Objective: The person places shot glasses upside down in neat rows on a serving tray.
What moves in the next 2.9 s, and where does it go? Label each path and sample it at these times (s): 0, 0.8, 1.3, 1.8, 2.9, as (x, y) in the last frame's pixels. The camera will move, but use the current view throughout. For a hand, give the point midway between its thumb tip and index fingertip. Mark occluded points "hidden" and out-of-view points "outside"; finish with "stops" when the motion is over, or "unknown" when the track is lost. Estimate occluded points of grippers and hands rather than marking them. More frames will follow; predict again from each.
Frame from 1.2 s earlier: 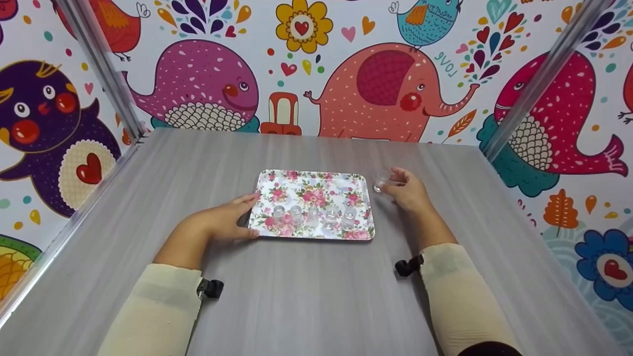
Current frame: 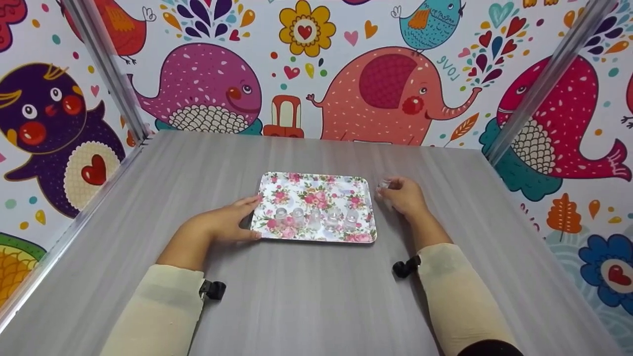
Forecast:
clear shot glass: (382, 189) (380, 190) (375, 192) (373, 206) (367, 218)
right hand: (381, 191) (374, 199) (374, 197) (368, 210) (361, 219)

